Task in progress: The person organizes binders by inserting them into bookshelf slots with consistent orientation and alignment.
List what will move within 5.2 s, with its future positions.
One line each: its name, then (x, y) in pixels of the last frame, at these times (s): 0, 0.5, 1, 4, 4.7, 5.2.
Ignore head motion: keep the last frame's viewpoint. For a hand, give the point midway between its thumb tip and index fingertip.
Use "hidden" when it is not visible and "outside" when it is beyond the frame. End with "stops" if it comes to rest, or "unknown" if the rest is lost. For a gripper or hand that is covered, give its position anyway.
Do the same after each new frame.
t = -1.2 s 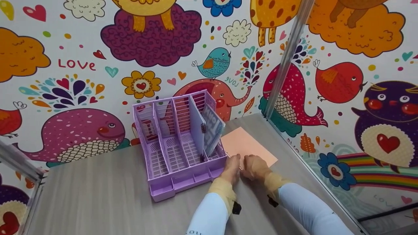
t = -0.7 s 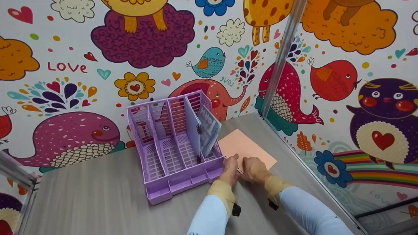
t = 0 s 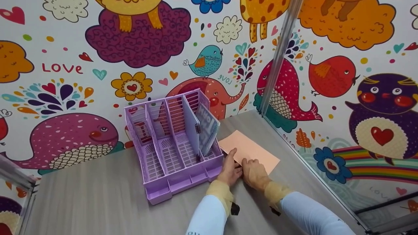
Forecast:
peach spiral binder notebook: (249, 152) (250, 156) (249, 155) (218, 141) (206, 139) (191, 126)
left hand: (234, 157) (236, 151) (241, 151) (230, 161) (159, 169) (148, 176)
right hand: (246, 172) (246, 174) (243, 173) (221, 172) (210, 163) (195, 148)

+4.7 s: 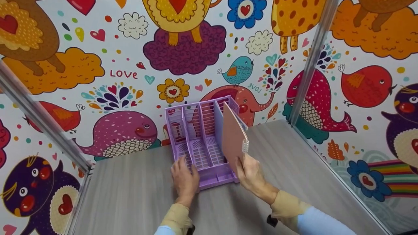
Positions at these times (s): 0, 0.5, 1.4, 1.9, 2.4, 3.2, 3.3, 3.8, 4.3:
peach spiral binder notebook: (234, 138) (221, 126) (216, 120) (215, 121) (208, 120) (213, 126) (214, 127) (216, 129) hidden
left hand: (190, 164) (180, 170) stops
right hand: (236, 161) (223, 147) (221, 133) (220, 134) (214, 135) (216, 144) (216, 148) (218, 150) unknown

